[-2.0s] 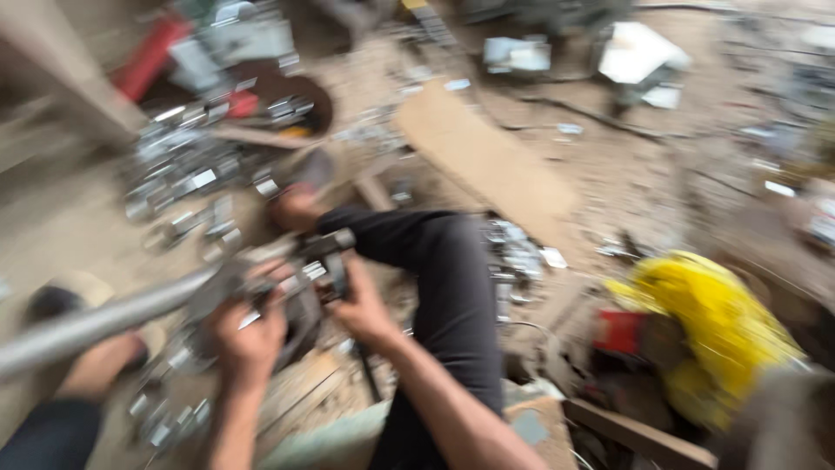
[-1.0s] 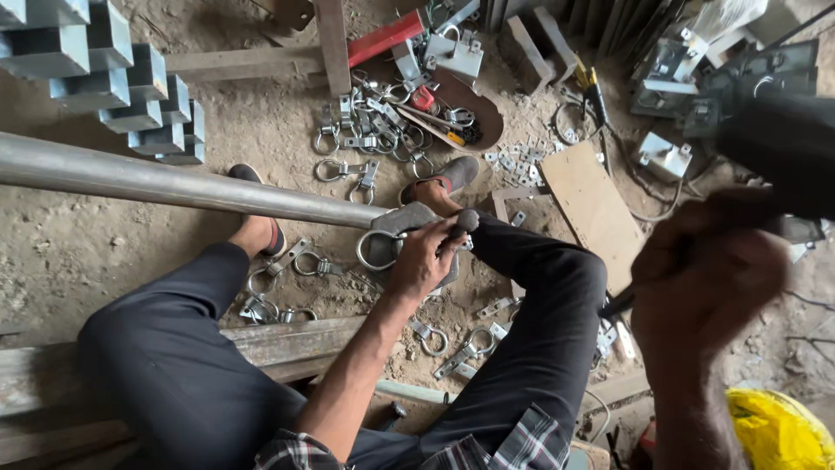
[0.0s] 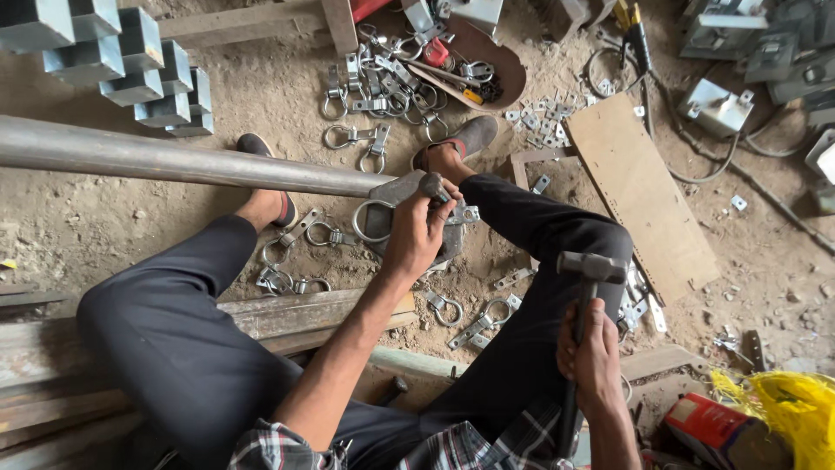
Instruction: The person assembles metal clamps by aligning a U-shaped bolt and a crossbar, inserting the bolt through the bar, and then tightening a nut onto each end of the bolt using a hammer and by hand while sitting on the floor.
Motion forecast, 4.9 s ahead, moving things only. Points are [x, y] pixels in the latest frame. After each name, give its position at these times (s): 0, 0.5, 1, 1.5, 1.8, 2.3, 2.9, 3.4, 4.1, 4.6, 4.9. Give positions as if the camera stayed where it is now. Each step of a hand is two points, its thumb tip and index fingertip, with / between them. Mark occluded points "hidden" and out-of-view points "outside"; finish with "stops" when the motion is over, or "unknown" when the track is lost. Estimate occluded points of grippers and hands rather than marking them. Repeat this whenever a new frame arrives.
small sledge hammer with black handle: [583, 326] [578, 325] [617, 220] [592, 308] [588, 316] [593, 308] [594, 303] [558, 274] [533, 238] [553, 237] [536, 236]
short steel chisel punch: [437, 192] [454, 193] [473, 194] [417, 184] [428, 192] [423, 200] [441, 191] [455, 194] [465, 206] [481, 205] [475, 202]
left hand: [453, 197]/[453, 193] [460, 203]/[460, 195] [472, 206]/[474, 196] [441, 186]/[439, 180] [446, 202]/[439, 193] [442, 207]/[435, 199] [456, 198]/[448, 194] [465, 208]/[465, 194] [472, 220]/[475, 205] [479, 217]/[482, 202] [479, 213]/[478, 194]
right hand: [601, 300]/[565, 318] [589, 299]/[557, 316] [594, 226]/[602, 219] [604, 279]/[574, 298] [603, 285]/[572, 304] [610, 277]/[578, 297] [609, 273]/[578, 293] [558, 251]/[538, 270] [523, 229]/[527, 230] [542, 224]/[539, 230] [530, 227]/[533, 241]

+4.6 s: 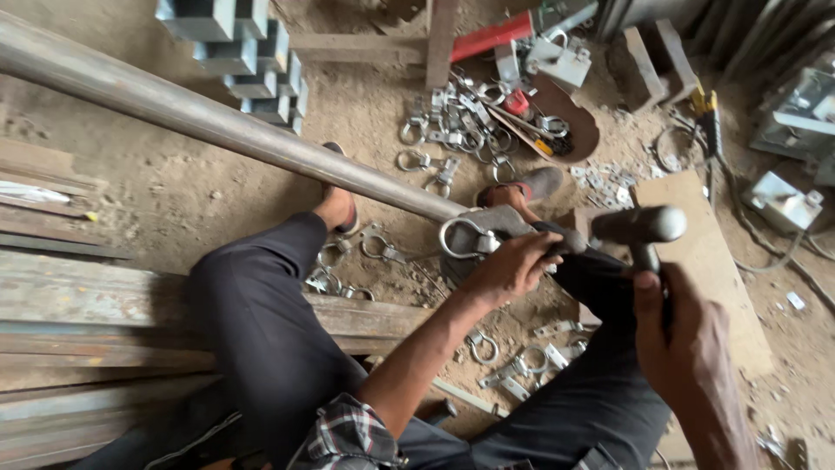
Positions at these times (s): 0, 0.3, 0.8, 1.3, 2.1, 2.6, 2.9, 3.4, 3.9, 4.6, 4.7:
small sledge hammer with black handle: [651, 287] [631, 283] [650, 280] [666, 308] [660, 377] [642, 371] [829, 323] [662, 364] [648, 387] [656, 387] [658, 385]
short steel chisel punch: [561, 248] [559, 244] [569, 246] [543, 223] [521, 219] [540, 233] [548, 238] [528, 217] [512, 226] stops
left hand: [558, 259]/[562, 246] [562, 254]/[562, 237] [557, 252]/[568, 240] [549, 240]/[548, 234] [539, 227]/[541, 228] [550, 239]/[547, 235] [552, 244]/[550, 234] [538, 225]/[539, 225] [531, 235]/[531, 235] stops
right hand: [645, 272]/[634, 278] [628, 274]/[625, 288] [639, 270]/[641, 278] [670, 301]/[643, 308] [680, 358]/[646, 365] [649, 345]/[623, 357] [723, 313]/[707, 322] [673, 334]/[642, 351] [666, 366]/[632, 375] [674, 361]/[638, 369] [676, 361]/[640, 369]

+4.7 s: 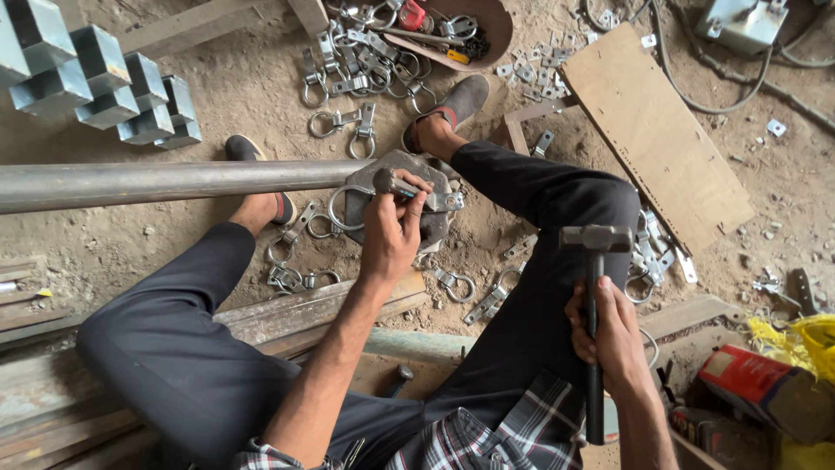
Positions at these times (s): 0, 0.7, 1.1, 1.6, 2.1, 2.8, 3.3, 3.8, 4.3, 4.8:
small sledge hammer with black handle: [595, 307] [592, 309] [589, 307] [543, 282] [579, 191] [612, 307] [501, 261] [482, 259] [498, 277] [498, 277]
short steel chisel punch: [398, 185] [411, 189] [419, 189] [433, 194] [452, 186] [409, 181] [320, 266] [325, 265] [205, 96] [214, 129]
left hand: [420, 191]/[419, 188] [436, 194]/[431, 187] [443, 195]/[437, 189] [449, 202]/[448, 189] [454, 196]/[452, 180] [421, 185]/[421, 177] [334, 267]/[329, 254] [332, 266]/[328, 247] [216, 89]/[228, 96] [220, 116]/[236, 124]
right hand: [608, 278]/[576, 294] [617, 274]/[581, 291] [609, 277]/[581, 278] [541, 272]/[525, 273] [518, 222]/[525, 240] [601, 302]/[572, 318] [467, 290]/[480, 277] [422, 305]/[434, 259] outside/[227, 402] [314, 413]/[313, 394]

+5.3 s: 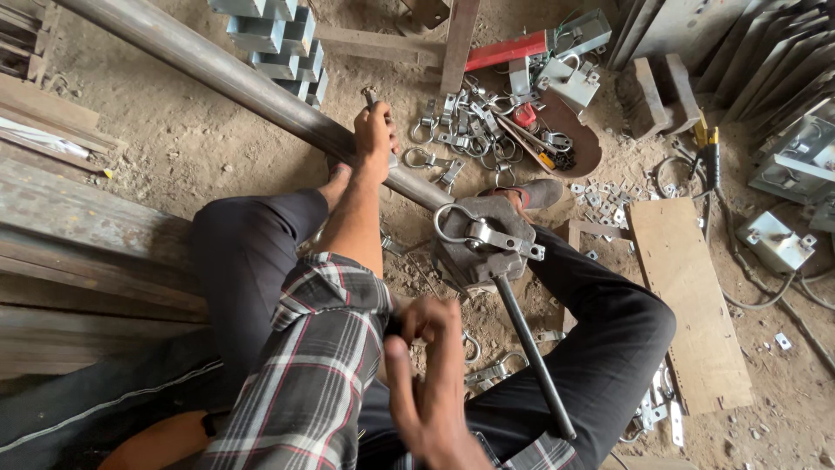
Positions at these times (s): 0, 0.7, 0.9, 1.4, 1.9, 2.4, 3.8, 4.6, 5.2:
small sledge hammer with black handle: [527, 337] [527, 337] [527, 337] [527, 337] [527, 337] [506, 324] [511, 283] [508, 286] [515, 312]
short steel chisel punch: [373, 110] [406, 119] [439, 113] [395, 215] [396, 216] [407, 213] [403, 228] [403, 226] [411, 216]
steel ring clamp with flat strap: [481, 234] [481, 234] [481, 234] [481, 234] [481, 234] [481, 234] [452, 222] [458, 225] [464, 223]
left hand: [386, 106]/[387, 118] [409, 86]/[411, 99] [447, 120]/[440, 128] [414, 212]/[409, 222] [416, 210]/[411, 217] [430, 215]/[421, 217] [420, 223]/[423, 227] [425, 226]/[421, 233] [433, 213]/[423, 217]
right hand: [389, 348]/[400, 330] [407, 355]/[421, 349] [426, 327]/[440, 316] [445, 261]/[460, 244] [443, 262]/[461, 235] [490, 296]/[509, 290] [494, 275]/[500, 261] [494, 278]/[505, 265] [508, 289]/[504, 294]

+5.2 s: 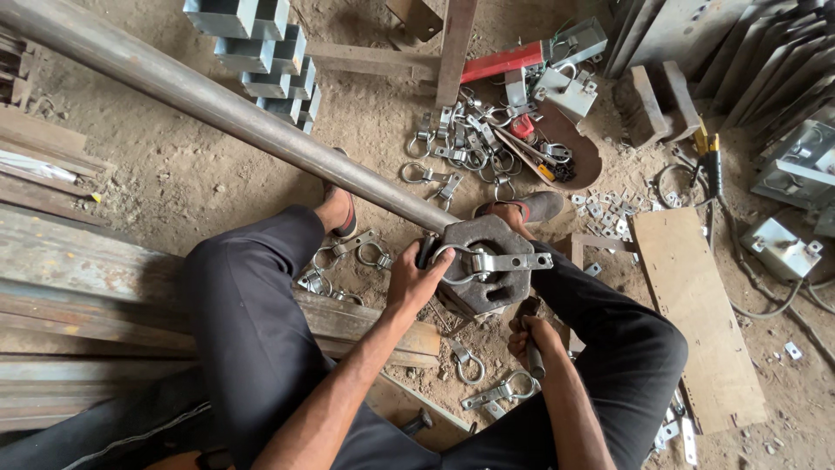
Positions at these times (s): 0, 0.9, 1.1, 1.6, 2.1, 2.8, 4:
small sledge hammer with black handle: [530, 339] [523, 340] [522, 341] [522, 342] [522, 342] [513, 346] [508, 348]
short steel chisel punch: [427, 252] [426, 252] [426, 252] [425, 253] [428, 252] [427, 266] [392, 264]
steel ring clamp with flat strap: [484, 262] [485, 264] [486, 263] [485, 264] [491, 264] [520, 278] [468, 278]
left hand: [450, 250]/[438, 252] [450, 252]/[438, 257] [450, 252]/[439, 258] [449, 253]/[438, 259] [453, 252]/[440, 255] [448, 264]/[439, 266] [425, 254]/[414, 255]
right hand: [524, 318]/[520, 325] [517, 316]/[511, 324] [516, 315]/[509, 324] [516, 315]/[510, 324] [516, 316]/[511, 324] [509, 327]/[512, 333] [506, 339]/[515, 336]

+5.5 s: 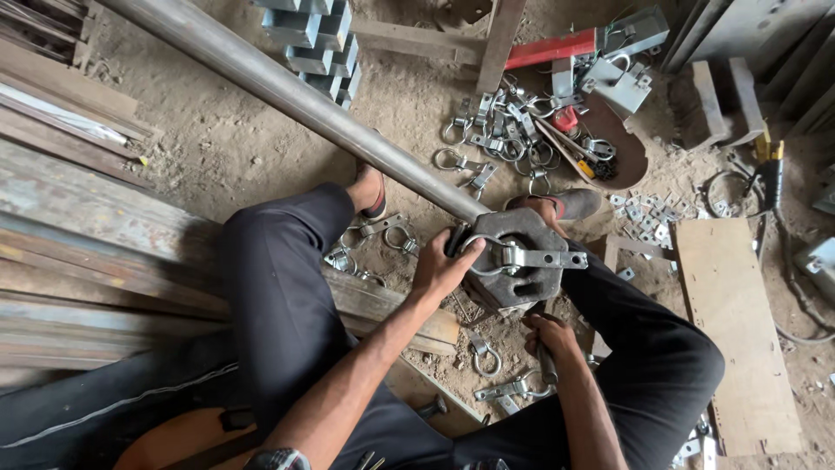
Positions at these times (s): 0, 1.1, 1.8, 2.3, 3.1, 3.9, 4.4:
short steel chisel punch: [454, 242] [458, 241] [457, 242] [458, 241] [439, 222] [569, 245] [579, 247]
steel ring clamp with flat strap: [514, 257] [518, 259] [517, 259] [518, 259] [521, 263] [541, 269] [537, 272]
left hand: [481, 242]/[472, 245] [483, 242]/[471, 245] [483, 242]/[471, 246] [485, 242]/[472, 247] [455, 219]/[456, 223] [580, 252]/[582, 244] [593, 255]/[593, 250]
right hand: [536, 314]/[527, 320] [537, 316]/[530, 319] [536, 317]/[531, 320] [536, 317]/[527, 321] [533, 318]/[531, 320] [548, 316]/[554, 316] [552, 317]/[556, 324]

